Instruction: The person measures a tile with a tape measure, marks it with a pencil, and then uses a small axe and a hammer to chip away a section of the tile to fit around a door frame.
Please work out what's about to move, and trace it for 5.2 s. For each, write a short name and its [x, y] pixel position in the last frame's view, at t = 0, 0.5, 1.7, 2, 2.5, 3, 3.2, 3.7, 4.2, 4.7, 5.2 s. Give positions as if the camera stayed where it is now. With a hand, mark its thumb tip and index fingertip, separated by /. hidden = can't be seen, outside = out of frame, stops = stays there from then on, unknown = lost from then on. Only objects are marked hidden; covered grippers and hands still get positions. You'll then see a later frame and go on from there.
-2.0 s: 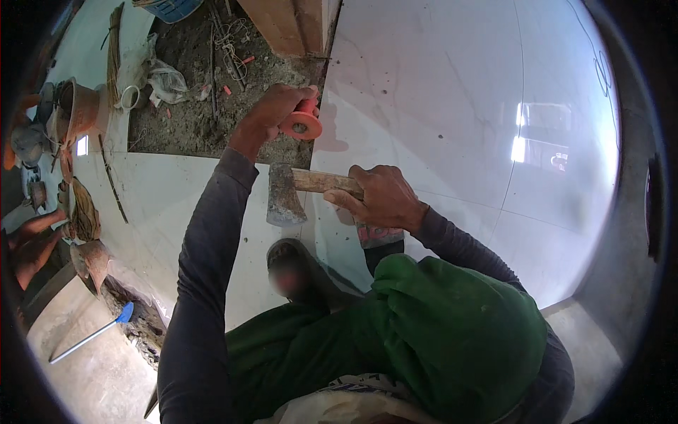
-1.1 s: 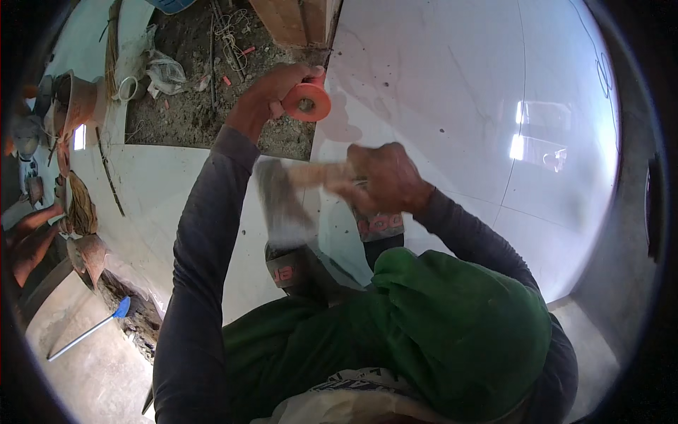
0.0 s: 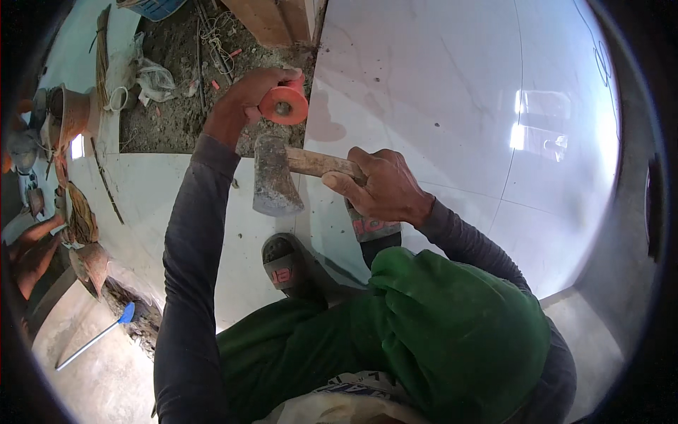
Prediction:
chisel with red-orange guarded handle: [286, 101] [294, 95] [288, 77] [293, 75] [274, 126] [231, 158] [213, 187] [226, 207] [250, 216] [259, 217] [215, 211]
small axe with wooden handle: [308, 164] [303, 164] [287, 159] [305, 120] [309, 202] [338, 200] [339, 190] [344, 169] [343, 173] [336, 185] [377, 175]
left hand: [294, 74]/[296, 83] [303, 67]/[305, 77] [294, 56]/[302, 59] [298, 48]/[304, 57] [283, 116]/[274, 116] [248, 158]/[241, 160] [236, 193]/[224, 186] [241, 215]/[231, 208] [261, 223]/[257, 212] [259, 225]/[261, 209] [379, 103]/[385, 82]
right hand: [328, 185]/[358, 178] [324, 186]/[352, 173] [318, 170]/[343, 156] [322, 153]/[351, 147] [329, 213]/[353, 205] [345, 219]/[339, 199] [351, 217]/[342, 194] [354, 198]/[350, 181] [353, 201]/[346, 178] [343, 210]/[357, 208] [364, 198]/[368, 202]

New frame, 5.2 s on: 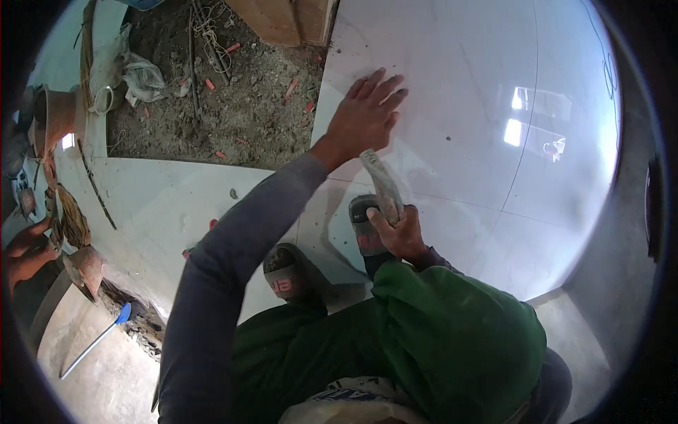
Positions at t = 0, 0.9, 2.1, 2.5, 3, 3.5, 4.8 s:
chisel with red-orange guarded handle: [213, 225] [213, 225] [287, 109] [288, 103] [287, 101] [291, 100] [275, 95]
small axe with wooden handle: [383, 188] [376, 181] [363, 184] [296, 198] [287, 169] [289, 167] [262, 186]
left hand: [390, 112]/[398, 89] [283, 106]/[278, 82] [305, 87]/[300, 96] [305, 82]/[298, 91] [306, 79]/[298, 92] [309, 75]/[301, 93] [303, 72]/[295, 84]
right hand: [369, 212]/[372, 214] [365, 204]/[373, 206] [360, 210]/[367, 213] [325, 219]/[334, 207] [307, 202]/[322, 189] [312, 198]/[327, 190] [288, 201]/[300, 191]

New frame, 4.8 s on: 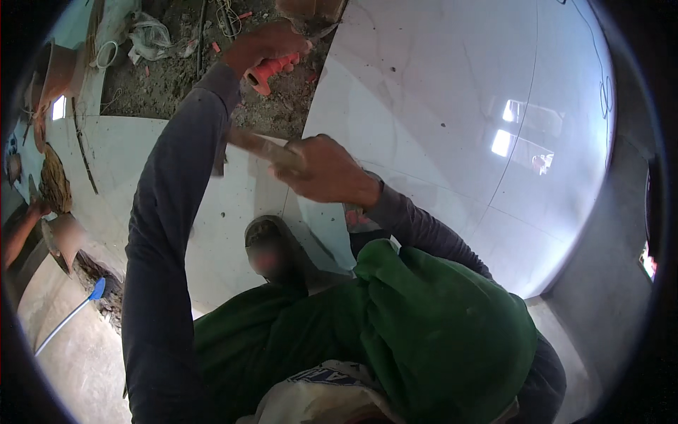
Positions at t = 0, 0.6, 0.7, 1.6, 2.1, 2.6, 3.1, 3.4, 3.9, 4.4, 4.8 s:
chisel with red-orange guarded handle: [284, 61] [281, 76] [288, 75] [307, 82] [312, 82] [315, 82] [311, 83] [313, 81] [313, 79] stops
small axe with wooden handle: [257, 147] [286, 142] [286, 148] [333, 170] [322, 178] [332, 139] [324, 210] [325, 214] [325, 186] [334, 140] [326, 214]
left hand: [313, 46]/[302, 56] [303, 58]/[294, 69] [310, 56]/[302, 66] [313, 58]/[323, 69] [318, 57]/[329, 68] [319, 56]/[331, 66] [319, 58]/[328, 67] [319, 59]/[329, 68] [318, 58]/[328, 67] [321, 52]/[333, 60] [321, 52]/[332, 61]
right hand: [283, 165]/[295, 158] [304, 172]/[318, 174] [302, 173]/[317, 174] [348, 193]/[353, 179] [341, 195]/[346, 174] [348, 172]/[350, 159] [347, 193]/[347, 180] [354, 194]/[349, 183] [355, 192]/[349, 180] [358, 180]/[358, 165] [352, 190]/[353, 176]

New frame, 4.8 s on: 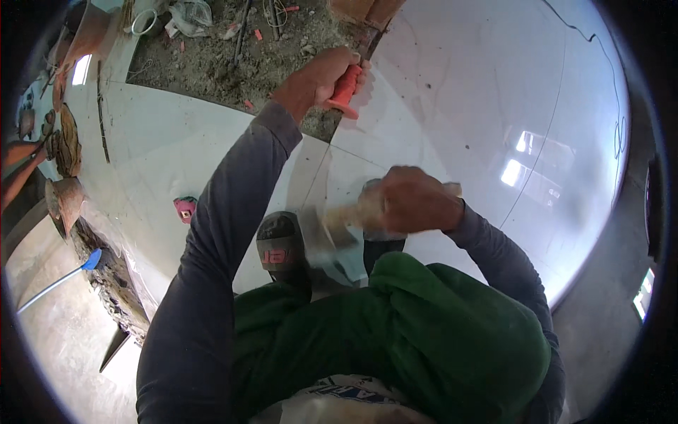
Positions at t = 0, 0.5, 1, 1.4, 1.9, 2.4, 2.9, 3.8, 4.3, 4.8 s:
small axe with wooden handle: [345, 217] [352, 166] [368, 128] [351, 165] [344, 191] [344, 175] [347, 174] [360, 131] [339, 231] [345, 192]
right hand: [376, 197]/[377, 183] [382, 195]/[378, 186] [391, 176]/[389, 173] [371, 178]/[377, 165] [362, 204]/[371, 191] [369, 191]/[370, 176] [371, 189]/[379, 177] [373, 176]/[377, 170] [372, 200]/[378, 184] [381, 194]/[376, 182]

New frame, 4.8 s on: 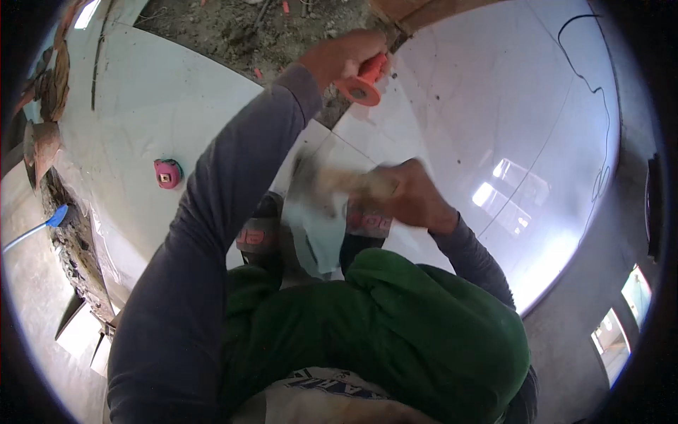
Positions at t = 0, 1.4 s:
chisel with red-orange guarded handle: [371, 71] [357, 76]
left hand: [391, 60]/[390, 65] [370, 55]/[377, 66]
right hand: [377, 191]/[374, 179] [362, 195]/[375, 182]

